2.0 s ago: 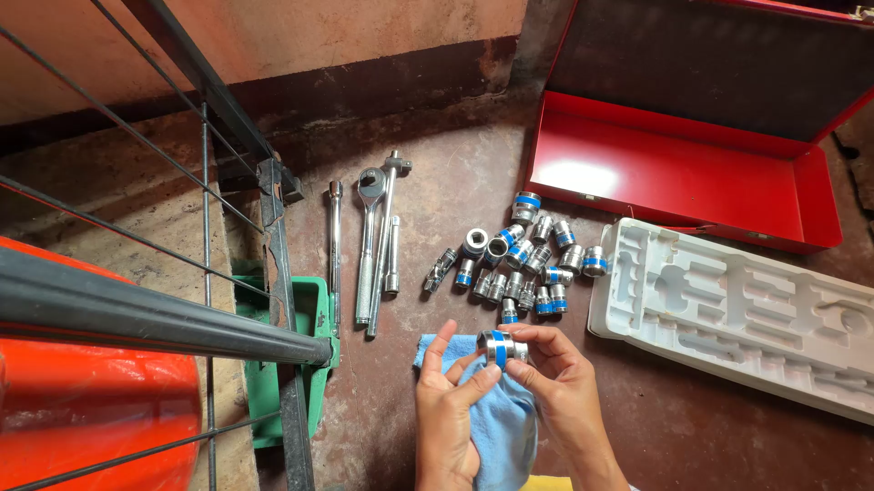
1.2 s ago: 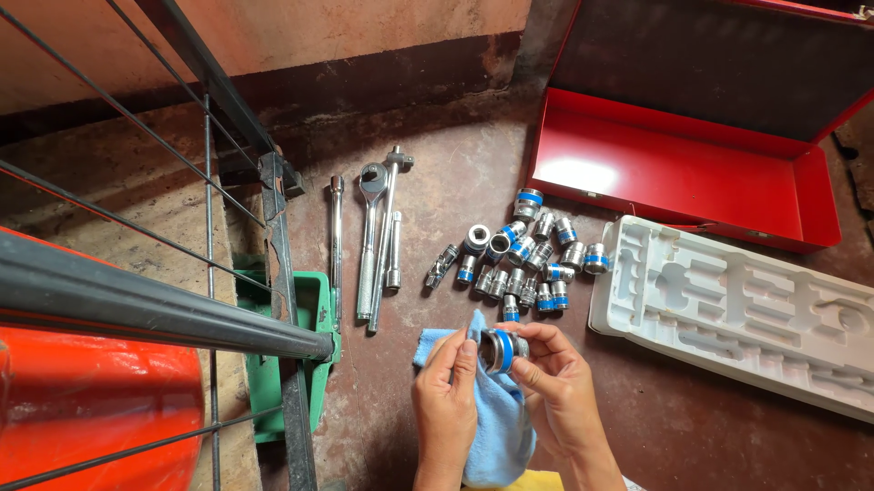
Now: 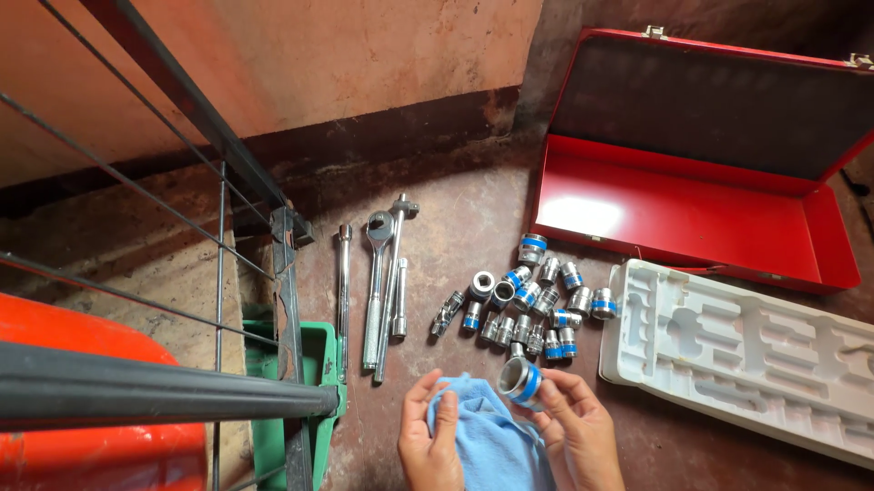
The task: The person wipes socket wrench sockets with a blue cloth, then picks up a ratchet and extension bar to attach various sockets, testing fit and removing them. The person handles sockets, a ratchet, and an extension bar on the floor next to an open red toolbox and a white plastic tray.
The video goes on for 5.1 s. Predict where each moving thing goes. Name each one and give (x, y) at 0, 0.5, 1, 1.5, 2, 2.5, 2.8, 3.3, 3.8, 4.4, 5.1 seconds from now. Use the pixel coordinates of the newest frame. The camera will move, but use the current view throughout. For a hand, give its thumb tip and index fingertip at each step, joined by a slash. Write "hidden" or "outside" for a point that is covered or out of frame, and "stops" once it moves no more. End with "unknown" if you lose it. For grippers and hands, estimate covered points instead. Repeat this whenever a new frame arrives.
blue cloth: (492, 439) (481, 440) (510, 457) (506, 475) (490, 455) (502, 467) (496, 462) (496, 467) (495, 462) stops
large chrome socket with blue band: (523, 382) (514, 385) (517, 385) (500, 392) (505, 387) (504, 391) (501, 390) (510, 371) (506, 317) (470, 236) (472, 252)
left hand: (450, 398)/(437, 378) (436, 397)/(427, 371) (507, 414)/(501, 397) (512, 422)/(493, 408) (442, 399)/(456, 381) (470, 404)/(482, 405) (454, 402)/(449, 375) (446, 401)/(447, 384) (463, 424)/(450, 404) stops
right hand: (550, 386)/(543, 377) (543, 380)/(524, 369) (539, 379)/(508, 371) (524, 391)/(509, 380) (510, 417)/(525, 375) (510, 421)/(518, 378) (519, 417)/(517, 377) (535, 387)/(526, 365) (511, 326)/(517, 310) (465, 242)/(470, 219) (536, 361)/(534, 337)

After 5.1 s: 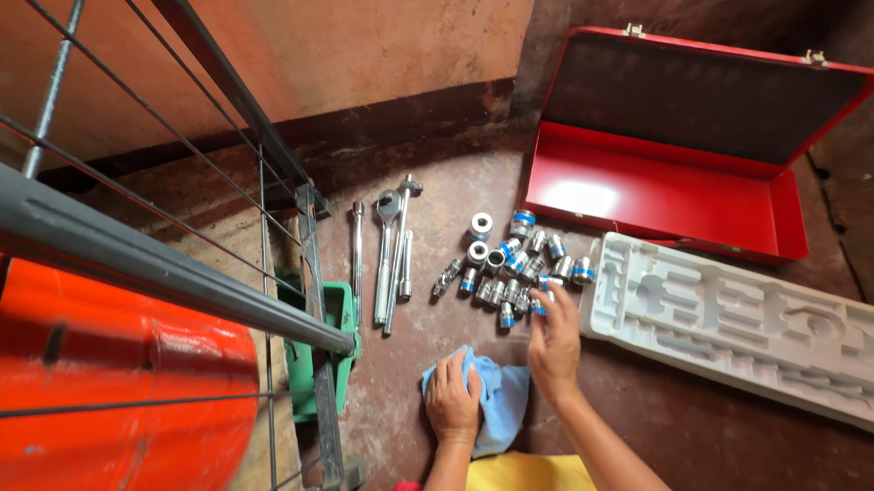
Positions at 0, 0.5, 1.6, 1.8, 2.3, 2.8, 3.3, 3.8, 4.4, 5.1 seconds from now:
blue cloth: (497, 398) (495, 410) (479, 398) stops
long chrome socket with blue band: (494, 261) (494, 261) (473, 248) (461, 237) (468, 233) (472, 232) stops
left hand: (471, 366)/(462, 350) (477, 366)/(466, 350) (466, 243)/(463, 238) (456, 233)/(451, 222) (471, 235)/(460, 223) (497, 238)/(501, 214) (495, 214)/(486, 212) (504, 216)/(492, 215) (547, 224)/(530, 208) (490, 241)/(476, 233)
right hand: (535, 316)/(534, 295) (510, 346)/(514, 327) (503, 348)/(519, 313) (502, 346)/(520, 311) stops

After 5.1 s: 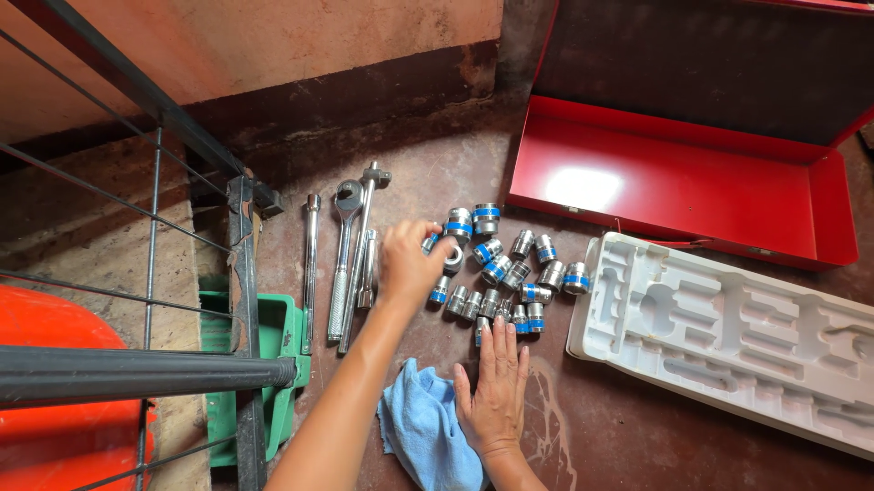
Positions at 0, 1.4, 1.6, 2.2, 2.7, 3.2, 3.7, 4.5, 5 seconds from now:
long chrome socket with blue band: (430, 241) (430, 241) (430, 241) (430, 241) (409, 221) (410, 225) (430, 226) (420, 242) (420, 242)
left hand: (453, 244)/(437, 234) (469, 258)/(451, 243) (467, 256)/(443, 240) (406, 260)/(394, 247) (417, 231)/(407, 232) (401, 218)/(414, 225) (432, 242)/(425, 215) (336, 264)/(333, 261) (352, 260)/(346, 252)

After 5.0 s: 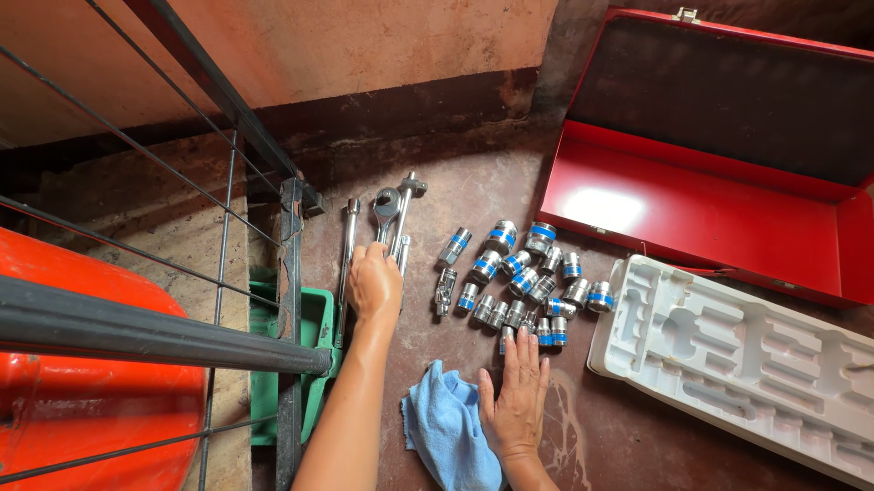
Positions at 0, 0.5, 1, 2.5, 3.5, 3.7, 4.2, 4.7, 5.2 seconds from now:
short chrome extension bar: (403, 256) (403, 256) (403, 256) (403, 256) (403, 256) (403, 256) (403, 256) (399, 269) (457, 314)
left hand: (390, 259)/(384, 250) (377, 273)/(368, 264) (388, 294)/(378, 285) (424, 324)/(421, 320) (383, 278)/(380, 279) (380, 280)/(375, 275) (390, 280)/(381, 270) (409, 290)/(399, 286) (467, 333)/(475, 327)
right hand: (483, 372)/(511, 335) (486, 372)/(512, 335) (503, 367)/(532, 328) (519, 310)/(519, 303) (505, 297)/(504, 283) (514, 297)/(512, 282) (505, 312)/(506, 298) (499, 338)/(496, 327) (489, 343)/(484, 326)

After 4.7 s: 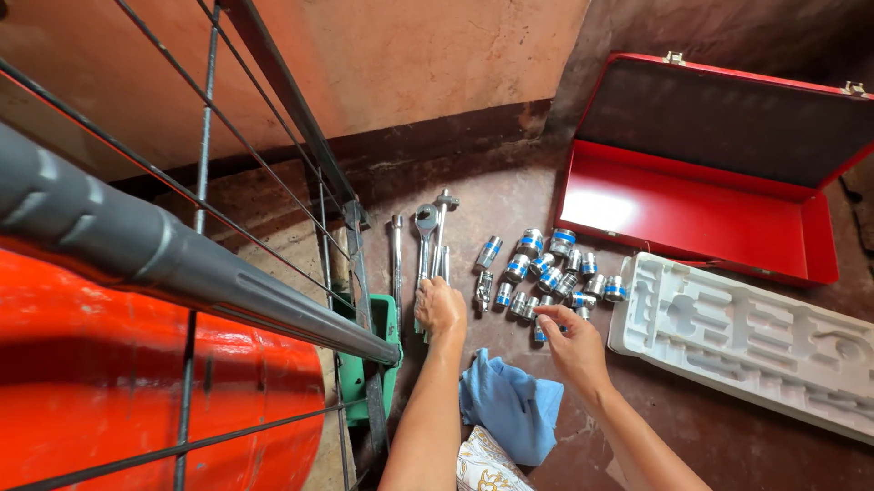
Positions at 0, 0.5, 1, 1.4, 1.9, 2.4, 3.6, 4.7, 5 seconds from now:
blue cloth: (509, 405) (509, 405) (530, 421) (550, 358) (551, 337) (556, 345) (559, 342) (516, 360) (547, 366)
short chrome extension bar: (445, 267) (507, 300) (556, 318) (538, 319) (563, 384) hidden hidden (579, 375) (570, 384)
left hand: (449, 287)/(439, 284) (511, 318)/(515, 314) (521, 452)/(525, 407) (543, 342)/(529, 323) (529, 314)/(519, 313) (537, 329)/(516, 312) (552, 342)/(548, 328) (471, 320)/(491, 313) (543, 331)/(547, 313)
right hand: (541, 320)/(536, 312) (531, 326)/(524, 312) (572, 344)/(559, 332) (554, 364)/(545, 348) (551, 385)/(543, 375) (555, 381)/(551, 362) (572, 353)/(557, 346) (595, 384)/(577, 358) (579, 397)/(562, 367)

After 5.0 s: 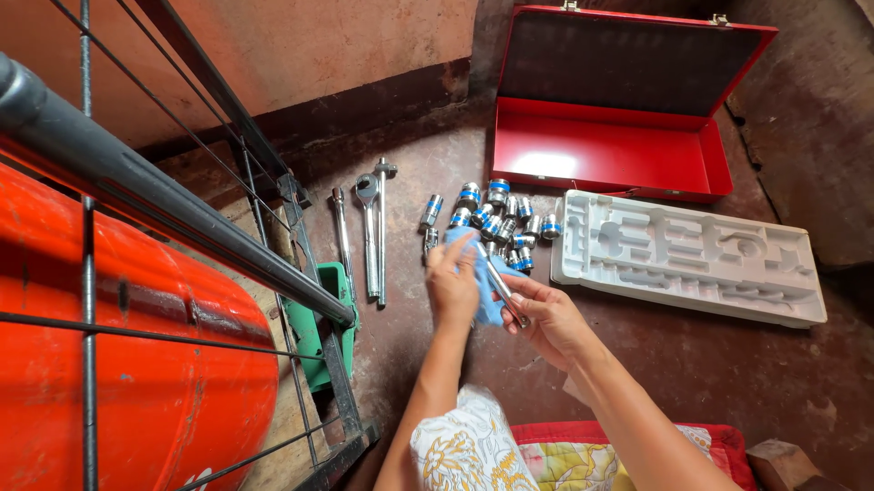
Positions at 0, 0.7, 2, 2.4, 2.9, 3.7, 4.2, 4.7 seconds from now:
blue cloth: (482, 280) (475, 283) (483, 365) stops
short chrome extension bar: (498, 282) (494, 284) (460, 280) (462, 274) (457, 261) (435, 254) (452, 240) (456, 223)
left hand: (472, 246)/(474, 231) (466, 265)/(475, 256) (455, 284)/(471, 286) (454, 277)/(473, 279) (462, 273)/(458, 261) (439, 255)/(438, 247) (451, 238)/(453, 230) (459, 243)/(453, 228)
right hand: (511, 298)/(495, 279) (510, 303)/(504, 282) (520, 299)/(522, 298) (510, 273)/(500, 249) (509, 261)/(499, 251) (518, 263)/(511, 250) (523, 271)/(512, 259) (535, 260)/(524, 246)

